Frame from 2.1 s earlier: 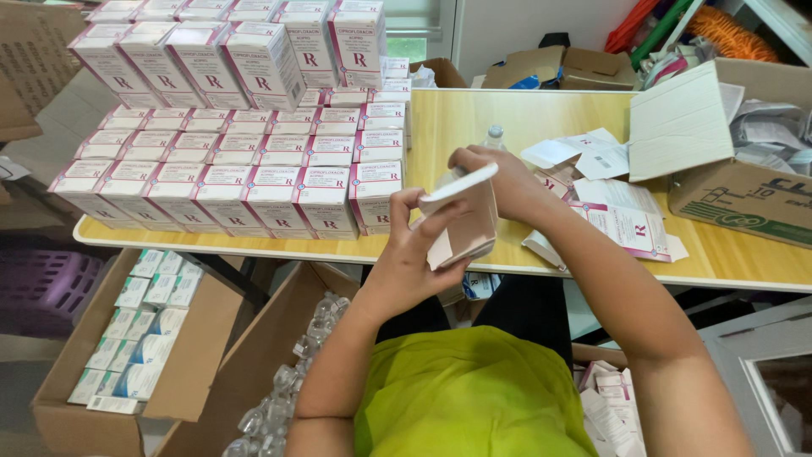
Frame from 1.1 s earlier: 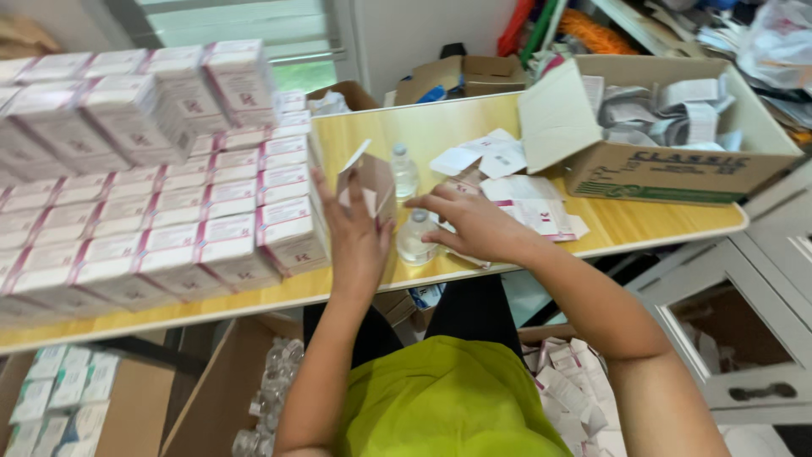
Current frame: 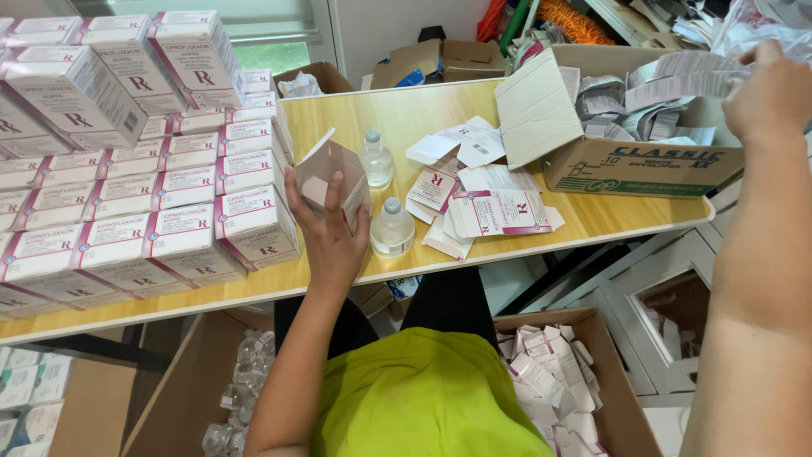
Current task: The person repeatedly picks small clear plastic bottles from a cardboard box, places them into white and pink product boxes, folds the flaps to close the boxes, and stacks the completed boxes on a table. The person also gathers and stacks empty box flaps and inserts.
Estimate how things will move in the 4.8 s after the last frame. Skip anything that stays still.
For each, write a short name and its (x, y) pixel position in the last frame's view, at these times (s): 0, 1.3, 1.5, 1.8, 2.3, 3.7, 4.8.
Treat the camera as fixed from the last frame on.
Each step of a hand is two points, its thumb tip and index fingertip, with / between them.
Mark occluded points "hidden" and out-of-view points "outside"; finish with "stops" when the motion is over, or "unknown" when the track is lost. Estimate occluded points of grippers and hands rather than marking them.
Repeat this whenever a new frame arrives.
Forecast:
white and pink product box: (334, 184) (331, 183) (321, 184) (319, 180) (354, 184) (357, 185) (365, 185)
small clear plastic bottle: (392, 228) (392, 228) (392, 228) (392, 228) (392, 228) (416, 229) (414, 222)
curled printed paper leaflet: (685, 76) (398, 178) (384, 167) (391, 236) (401, 243) (404, 261) (403, 240)
left hand: (364, 206)/(338, 174) (347, 212)/(368, 188) (340, 209)/(355, 186) (341, 208)/(354, 185) (371, 215)/(376, 181) (397, 243)/(368, 171) (377, 217)/(349, 175)
right hand: (732, 83)/(749, 73) (409, 174)/(416, 171) (402, 162)/(405, 159) (413, 193)/(403, 194) (419, 235)/(400, 173) (413, 259)/(419, 201) (411, 248)/(425, 204)

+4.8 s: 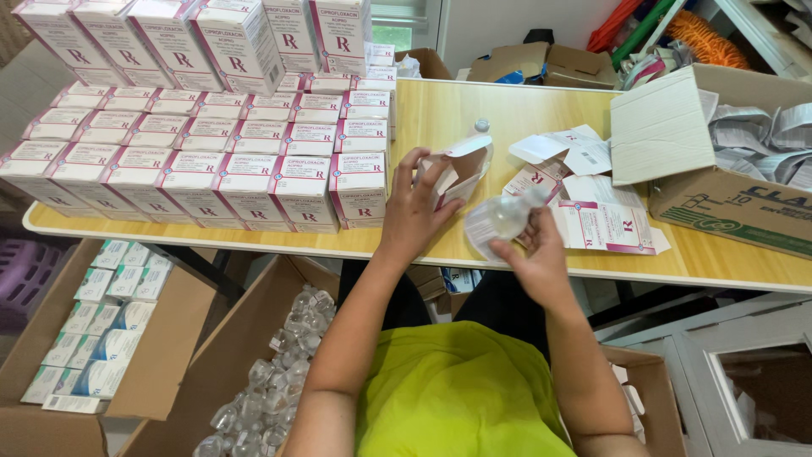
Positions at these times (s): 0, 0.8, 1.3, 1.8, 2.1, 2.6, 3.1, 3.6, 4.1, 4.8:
white and pink product box: (459, 171) (461, 192) (464, 196) (475, 199) (474, 210) (484, 216) (478, 213) (476, 208) (480, 204) (468, 190)
small clear plastic bottle: (504, 217) (481, 176) (475, 190) (482, 206) hidden hidden hidden hidden hidden hidden
curled printed paper leaflet: (483, 234) (456, 185) hidden hidden hidden hidden hidden hidden hidden hidden
left hand: (462, 205)/(448, 158) (473, 216)/(442, 169) (475, 224)/(441, 171) (477, 231)/(456, 208) (478, 235)/(446, 205) (479, 242)/(453, 213) (477, 238)/(447, 204) (474, 235)/(443, 202) (473, 238)/(449, 202) (465, 215)/(460, 180)
right hand: (491, 243)/(514, 202) (471, 205)/(493, 151) (477, 222)/(478, 166) (477, 222)/(488, 180) (488, 226)/(472, 201) (492, 235)/(463, 211) (491, 227)/(457, 217) (502, 233)/(462, 230) (483, 234)/(474, 227) (487, 190)/(485, 167)

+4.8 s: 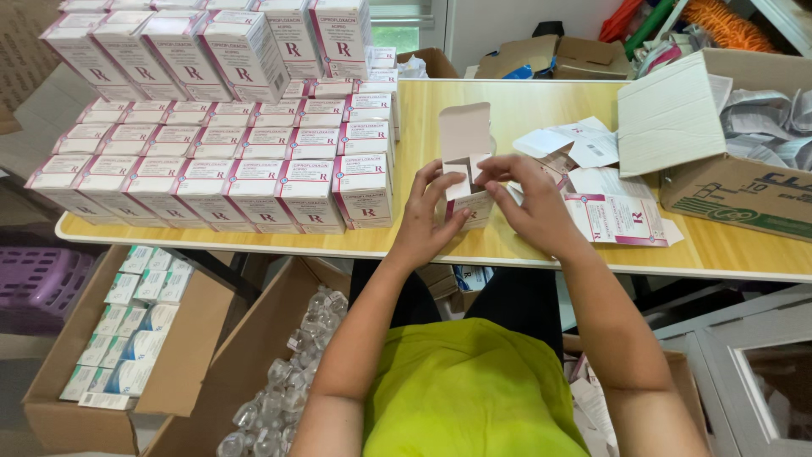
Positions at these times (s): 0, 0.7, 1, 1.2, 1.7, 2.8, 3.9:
white and pink product box: (467, 188) (467, 193) (466, 190) (464, 191) (469, 188) (278, 52) (283, 56)
white and pink product box: (613, 217) (613, 217) (613, 217) (613, 217) (613, 217) (613, 217) (514, 252)
left hand: (468, 213)/(461, 179) (470, 210)/(449, 171) (471, 211)/(442, 171) (472, 211)/(444, 170) (481, 216)/(469, 184) (300, 145)/(270, 101) (559, 268)/(514, 187)
right hand: (488, 188)/(484, 165) (482, 175)/(481, 165) (482, 180)/(484, 174) (481, 185)/(484, 181) (485, 215)/(486, 193) (329, 83)/(317, 40) (518, 275)/(526, 292)

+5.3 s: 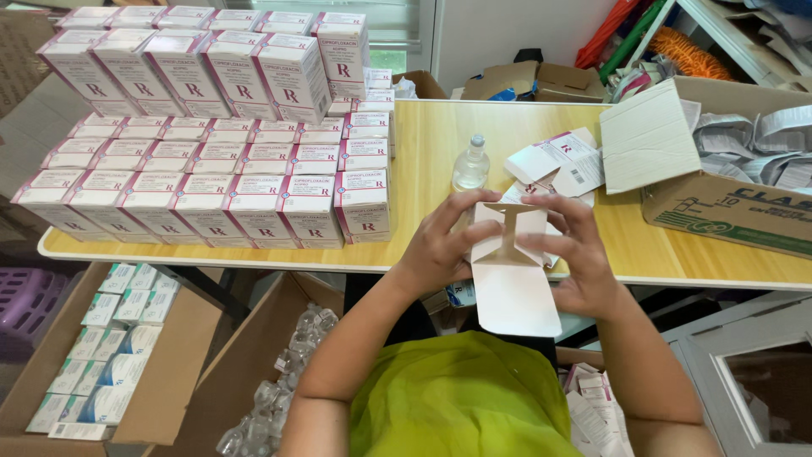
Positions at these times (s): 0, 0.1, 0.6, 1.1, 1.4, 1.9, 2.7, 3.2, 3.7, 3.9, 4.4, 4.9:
white and pink product box: (510, 244) (511, 244) (512, 227) (502, 228) (491, 210) (484, 216) (545, 237) (538, 247) (520, 227) (509, 232) (508, 199) (511, 193)
left hand: (500, 262)/(496, 226) (503, 260)/(499, 225) (503, 250)/(489, 217) (497, 240)/(496, 224) (499, 239)/(470, 189) (450, 174)/(484, 173) (500, 192)/(521, 196) (501, 202)/(516, 208) (505, 261)/(481, 177) (488, 253)/(485, 183) (492, 255)/(503, 241) (483, 242)/(479, 232)
right hand: (512, 285)/(521, 241) (512, 290)/(533, 250) (539, 225)/(545, 201) (519, 214)/(527, 210) (531, 218)/(530, 176) (513, 236)/(491, 180) (541, 234)/(530, 190) (539, 244)/(532, 207) (526, 242)/(529, 184) (517, 251)/(530, 187) (526, 210)/(537, 174) (529, 210)/(548, 167)

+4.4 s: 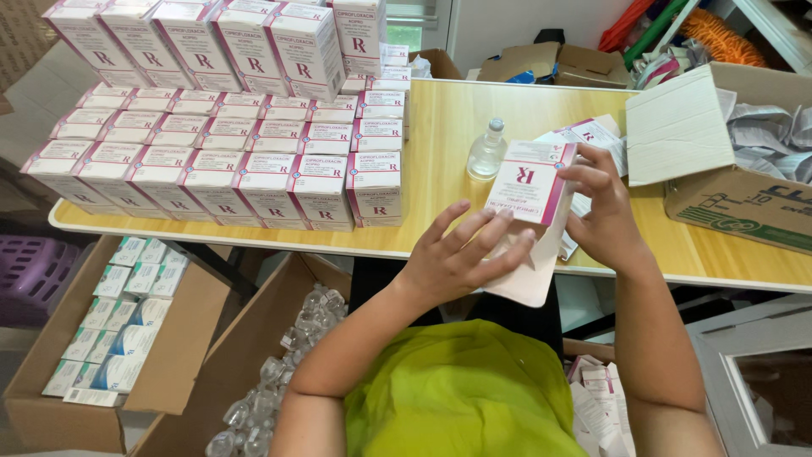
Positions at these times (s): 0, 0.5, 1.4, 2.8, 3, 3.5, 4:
white and pink product box: (530, 193) (533, 187) (475, 237) (488, 252) (525, 206) (488, 179) (453, 167)
left hand: (511, 251)/(524, 237) (500, 236)/(496, 225) (496, 225)/(520, 192) (518, 243)/(532, 198) (475, 240)/(477, 188) (497, 223)/(464, 166) (471, 211)/(455, 172)
right hand: (547, 205)/(563, 168) (548, 205)/(573, 161) (535, 229)/(547, 210) (533, 258)/(547, 202) (584, 177)/(585, 150) (559, 175)/(564, 152) (742, 189)/(734, 175)

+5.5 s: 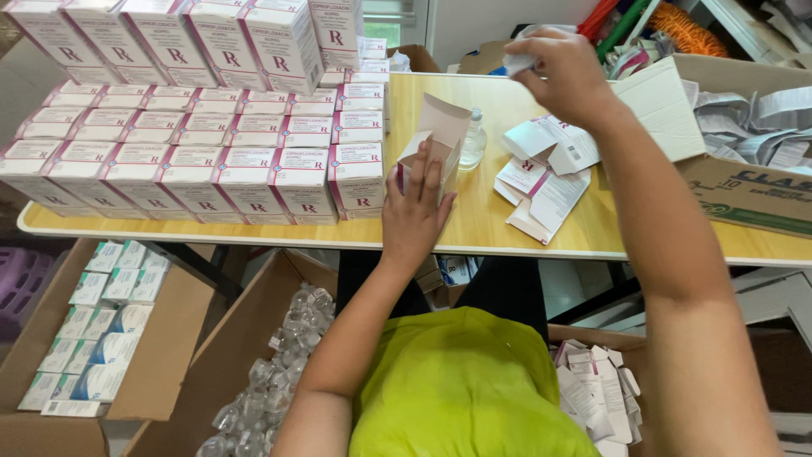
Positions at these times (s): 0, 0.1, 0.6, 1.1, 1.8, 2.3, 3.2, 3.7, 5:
white and pink product box: (431, 152) (432, 150) (430, 146) (430, 147) (431, 145) (430, 144) (445, 162) (445, 160) (456, 162)
small clear plastic bottle: (471, 141) (471, 141) (471, 141) (471, 141) (472, 142) (493, 92) (445, 137) (438, 152) (436, 162)
curled printed paper leaflet: (524, 56) (509, 49) (474, 167) (469, 154) (466, 156) (472, 105) (416, 154) (411, 170) hidden
left hand: (452, 194)/(436, 157) (451, 194)/(433, 156) (449, 193)/(432, 155) (449, 194)/(432, 156) (449, 194)/(432, 156) (441, 190)/(451, 163) (449, 198)/(471, 178) (449, 198)/(472, 178) (453, 199)/(478, 187)
right hand: (512, 74)/(507, 44) (484, 75)/(486, 48) (505, 158)/(496, 154) (503, 133)/(493, 106) (465, 163)/(482, 125) (479, 118)/(495, 75) (469, 166)/(442, 114) (473, 178)/(424, 135) (455, 185)/(421, 163)

